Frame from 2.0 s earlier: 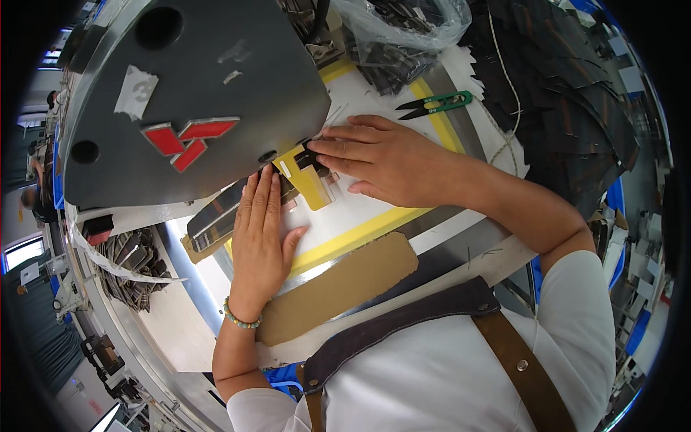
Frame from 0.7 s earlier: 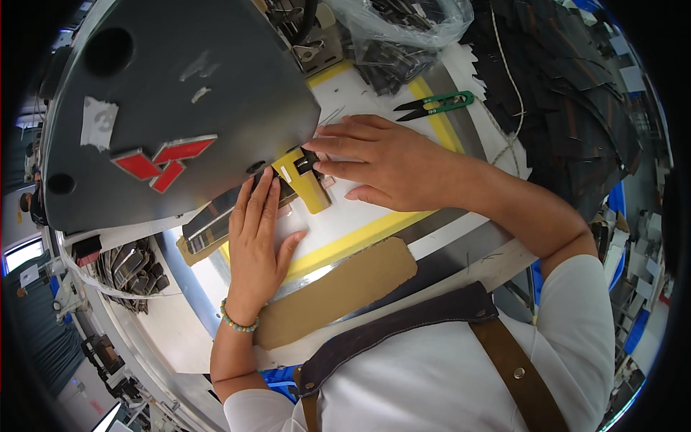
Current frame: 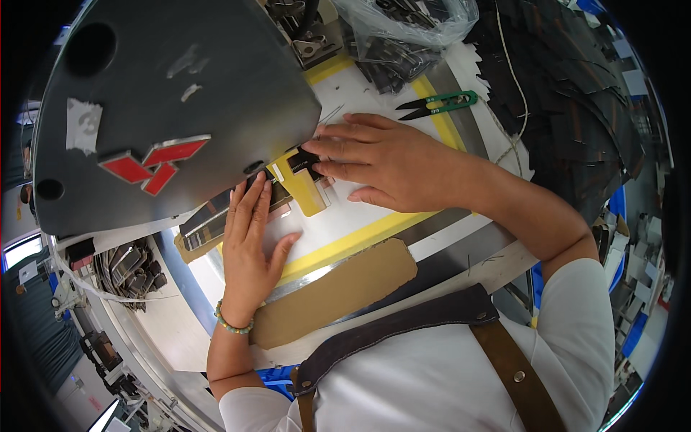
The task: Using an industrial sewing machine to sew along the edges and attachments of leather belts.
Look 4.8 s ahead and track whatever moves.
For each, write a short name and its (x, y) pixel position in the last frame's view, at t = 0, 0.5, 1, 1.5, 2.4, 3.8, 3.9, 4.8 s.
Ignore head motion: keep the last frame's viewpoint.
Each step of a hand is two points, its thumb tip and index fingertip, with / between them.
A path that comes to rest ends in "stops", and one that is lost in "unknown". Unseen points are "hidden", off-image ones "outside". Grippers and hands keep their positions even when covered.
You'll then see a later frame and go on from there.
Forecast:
left hand: (294, 234)/(268, 181) (297, 231)/(269, 179) (295, 233)/(269, 183) (298, 237)/(274, 183) (300, 240)/(273, 185) (296, 237)/(273, 185) (297, 237)/(272, 186) (288, 235)/(275, 196)
right hand: (351, 199)/(323, 169) (349, 199)/(324, 169) (351, 195)/(324, 159) (351, 196)/(325, 164) (352, 187)/(329, 159) (351, 193)/(328, 166) (352, 194)/(328, 167) (436, 411)/outside

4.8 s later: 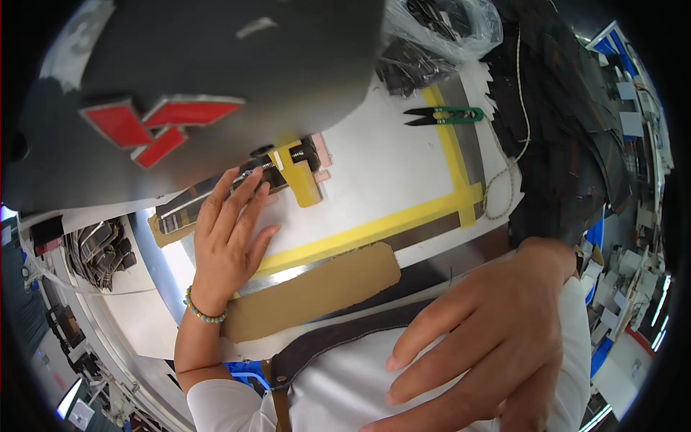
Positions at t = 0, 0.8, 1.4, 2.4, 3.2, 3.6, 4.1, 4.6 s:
dark leather belt strap: (198, 200) (202, 200) (210, 206) (210, 206) (202, 207) stops
small black leather loop: hidden hidden hidden (335, 227) (311, 141) (307, 147) (302, 148) (306, 144)
right hand: (435, 422)/outside (351, 197)/(327, 165) (439, 18)/(436, 17) (344, 227)/(341, 219) (325, 137)/(324, 128) (340, 174)/(320, 154) (339, 173)/(321, 152) (353, 140)/(337, 109)

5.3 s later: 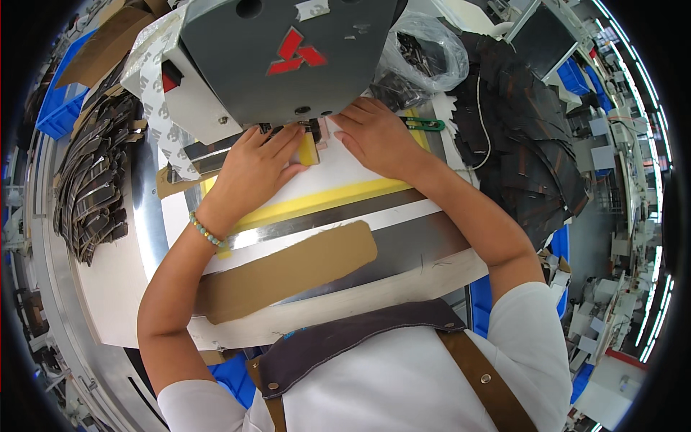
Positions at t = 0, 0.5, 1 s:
left hand: (299, 169)/(300, 131) (297, 168)/(302, 129) (291, 185)/(296, 144)
right hand: (341, 139)/(332, 113) (345, 134)/(337, 111) (415, 121)/(417, 105)

